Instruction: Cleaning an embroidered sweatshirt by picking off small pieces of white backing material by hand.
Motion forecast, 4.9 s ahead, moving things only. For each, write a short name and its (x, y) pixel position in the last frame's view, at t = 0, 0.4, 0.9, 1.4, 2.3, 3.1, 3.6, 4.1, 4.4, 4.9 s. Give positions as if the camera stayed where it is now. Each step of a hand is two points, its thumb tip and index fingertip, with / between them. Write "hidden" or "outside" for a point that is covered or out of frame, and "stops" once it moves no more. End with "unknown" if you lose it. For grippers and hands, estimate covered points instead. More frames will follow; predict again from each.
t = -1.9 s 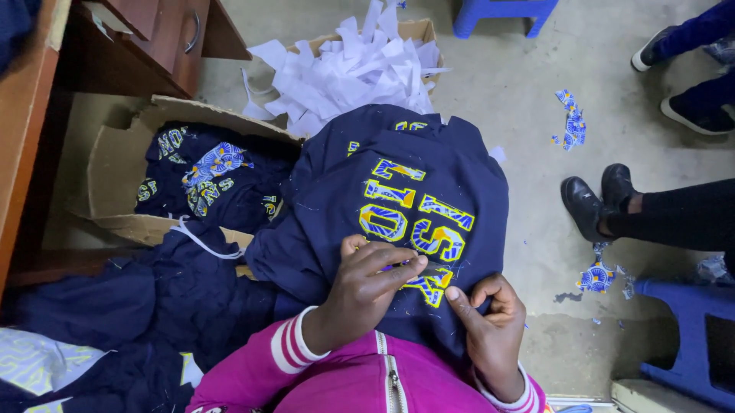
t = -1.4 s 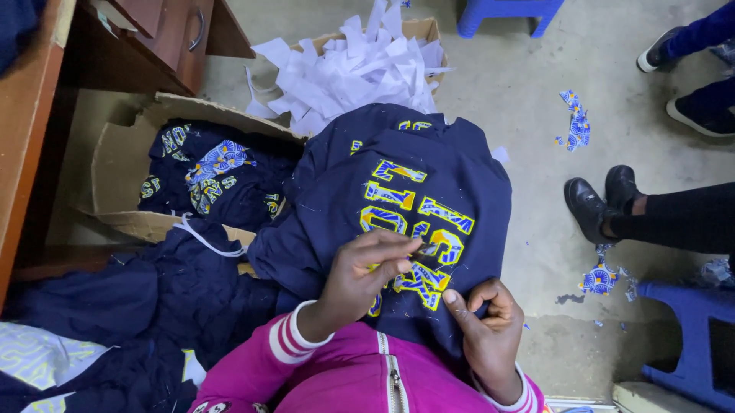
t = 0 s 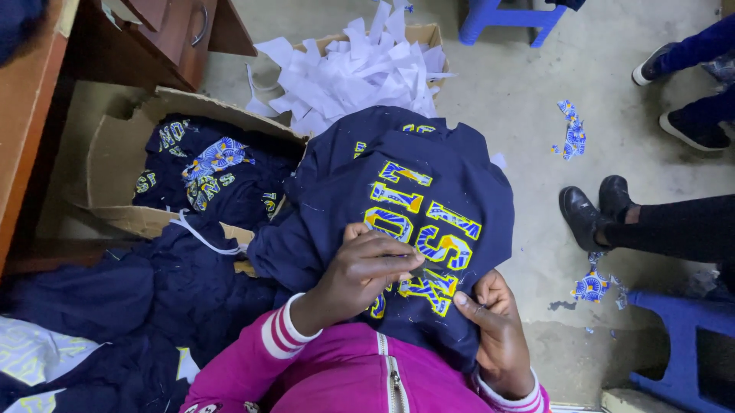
navy sweatshirt with ISK LIONS lettering: (413, 235) (414, 235) (415, 234) (417, 232) (419, 236) (429, 229) (463, 216) (391, 216) stops
purple thread snips: (413, 259) (419, 264) (422, 260) (418, 259) (440, 271) (439, 317) (309, 272) (395, 285) stops
left hand: (412, 273)/(423, 263) (411, 265)/(427, 268) (421, 266)/(432, 261) (419, 269)/(433, 257) (418, 276)/(449, 267) (451, 318)/(459, 289) (335, 275)/(318, 242) (404, 286)/(397, 262) (400, 289)/(395, 267) (405, 293)/(399, 269)
right hand: (457, 298)/(484, 302) (457, 298)/(484, 302) (458, 295)/(484, 316) (460, 292)/(485, 312) (462, 296)/(477, 325) (490, 271)/(513, 287) (549, 255)/(568, 278) (434, 271)/(462, 279) (431, 271)/(458, 280) (434, 272)/(463, 284)

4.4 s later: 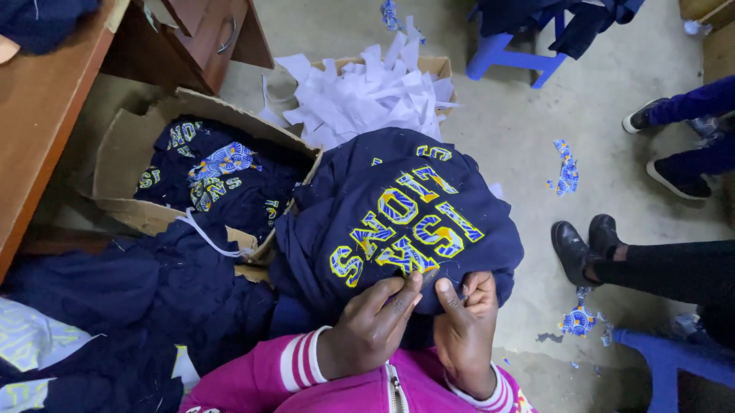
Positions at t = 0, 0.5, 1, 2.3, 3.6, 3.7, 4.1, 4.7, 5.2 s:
navy sweatshirt with ISK LIONS lettering: (408, 227) (409, 226) (416, 224) (436, 240) (446, 233) stops
purple thread snips: (413, 287) (414, 289) (409, 284) (462, 338) (438, 262) (436, 260) (434, 271) stops
left hand: (417, 297)/(416, 274) (422, 300)/(420, 276) (415, 292)/(417, 268) (451, 321)/(467, 333) (440, 271)/(458, 250) (439, 279)/(457, 259) (436, 283)/(452, 267) stops
right hand: (444, 283)/(469, 294) (447, 284)/(473, 299) (459, 283)/(485, 288) (468, 314)/(470, 297) (481, 285)/(480, 259) (480, 285)/(476, 261) (482, 283)/(485, 256) stops

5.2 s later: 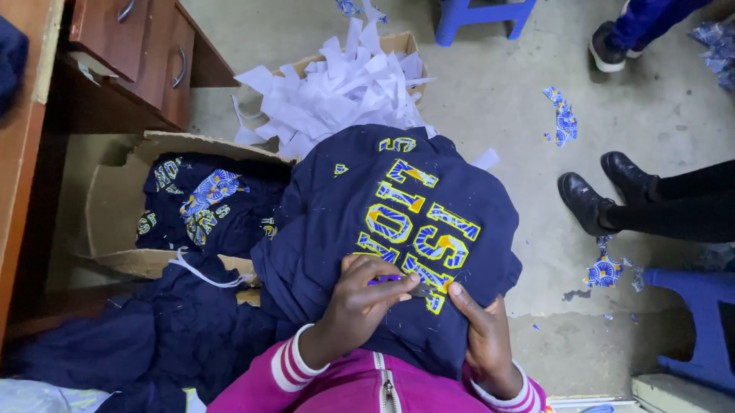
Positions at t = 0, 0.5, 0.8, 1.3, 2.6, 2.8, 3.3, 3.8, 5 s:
navy sweatshirt with ISK LIONS lettering: (411, 235) (413, 238) (415, 236) (415, 241) (417, 257) (417, 258) (416, 260) (425, 258) (424, 255)
purple thread snips: (402, 283) (404, 284) (421, 303) (390, 245) (405, 263) (403, 263) (403, 266) (388, 303) (361, 269)
left hand: (408, 290)/(416, 278) (412, 290)/(423, 284) (425, 313)/(436, 300) (398, 259)/(407, 241) (398, 266)/(418, 264) (397, 261)/(416, 266) (401, 271)/(418, 271) (392, 314)/(405, 305) (365, 287)/(376, 269)
right hand: (450, 285)/(456, 251) (451, 289)/(451, 263) (479, 273)/(467, 242) (456, 267)/(449, 240) (458, 296)/(449, 261) (461, 299)/(452, 267) (458, 297)/(446, 254) (471, 283)/(448, 260) (470, 282)/(447, 261)

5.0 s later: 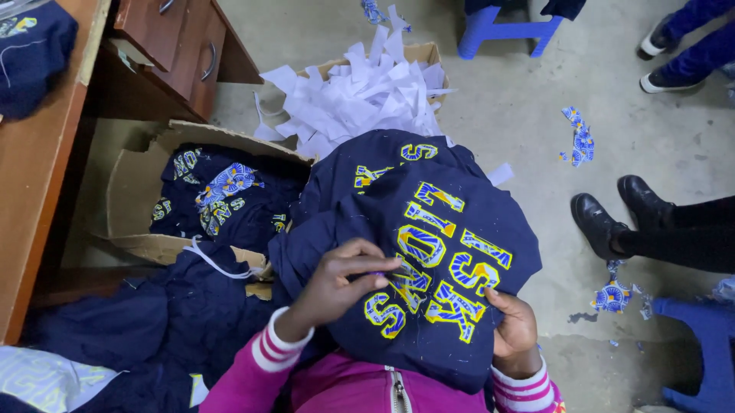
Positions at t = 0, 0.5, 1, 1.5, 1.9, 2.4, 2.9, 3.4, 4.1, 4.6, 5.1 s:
navy sweatshirt with ISK LIONS lettering: (441, 262) (439, 261) (434, 261) (435, 265) (435, 266) (432, 260) (408, 250) (408, 280) (409, 284) stops
purple thread snips: (384, 268) (348, 247) (259, 224) (404, 291) (405, 294) (409, 292) (422, 315) (412, 288) (406, 287) (409, 294) (413, 287)
left hand: (386, 287)/(399, 270) (353, 248)/(352, 226) (262, 229)/(272, 234) (413, 301)/(423, 292) (411, 302)/(421, 291) (410, 297)/(421, 290) (425, 322)/(438, 311) (422, 293)/(429, 276) (410, 290)/(416, 278) (417, 300)/(431, 293) (417, 301)/(431, 288)
right hand: (486, 291)/(463, 269) (485, 293)/(464, 269) (477, 294)/(456, 270) (480, 296)/(456, 273) (479, 299)/(457, 272) (476, 296)/(460, 266) (466, 264)/(457, 234) (456, 308)/(449, 272) (457, 318)/(453, 281) (447, 327)/(443, 289) (445, 331)/(440, 289)

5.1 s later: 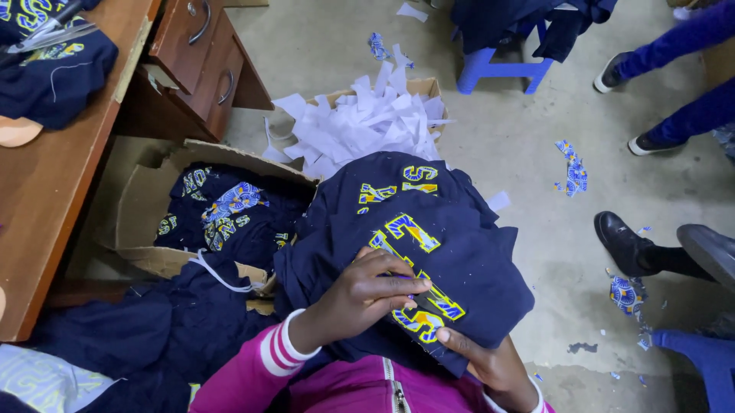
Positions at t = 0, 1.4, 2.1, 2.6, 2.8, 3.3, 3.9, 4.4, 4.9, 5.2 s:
navy sweatshirt with ISK LIONS lettering: (404, 293) (398, 295) (400, 286) (400, 284) (399, 285) (398, 284) (397, 283) (392, 281) (398, 284) (392, 288)
purple thread snips: (411, 286) (399, 290) (403, 303) (401, 301) (397, 296) (392, 294) (394, 301) (406, 312) (388, 296) (387, 300)
left hand: (414, 300)/(427, 286) (405, 299)/(414, 289) (404, 307)/(410, 288) (409, 307)/(403, 280) (405, 304)/(397, 279) (402, 304)/(396, 279) (403, 306)/(396, 283) (411, 319)/(408, 299) (392, 303)/(386, 284) (394, 306)/(384, 287)
right hand: (440, 333)/(436, 294) (435, 332)/(435, 292) (435, 323)/(439, 285) (428, 328)/(433, 289) (424, 331)/(426, 290) (420, 333)/(418, 294) (419, 330)/(417, 289) (417, 330)/(411, 296) (418, 333)/(414, 296) (418, 339)/(409, 294)

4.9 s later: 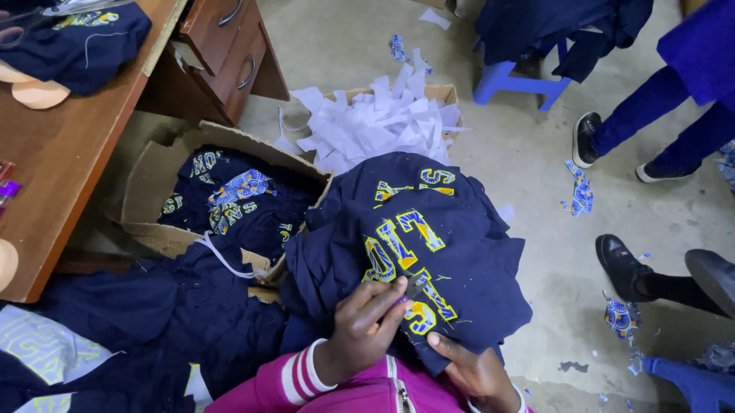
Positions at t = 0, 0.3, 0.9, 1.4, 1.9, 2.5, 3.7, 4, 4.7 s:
navy sweatshirt with ISK LIONS lettering: (411, 285) (407, 288) (417, 280) (417, 284) (444, 297) (423, 241) (453, 255) (451, 257) (452, 263)
purple thread snips: (407, 295) (405, 299) (407, 301) (414, 300) (369, 265) (356, 234) (377, 277) (393, 306) (400, 304)
left hand: (409, 303)/(406, 283) (411, 306)/(404, 285) (411, 305)/(414, 286) (410, 305)/(429, 302) (391, 279)/(380, 263) (369, 233)/(372, 223) (375, 281)/(382, 237) (404, 327)/(422, 298) (406, 313)/(419, 295)
right hand: (429, 335)/(426, 298) (430, 341)/(423, 296) (467, 307)/(454, 278) (479, 307)/(460, 283) (515, 335)/(514, 282) (510, 265)/(480, 246) (446, 294)/(442, 263) (446, 297)/(440, 269) (446, 304)/(445, 269)

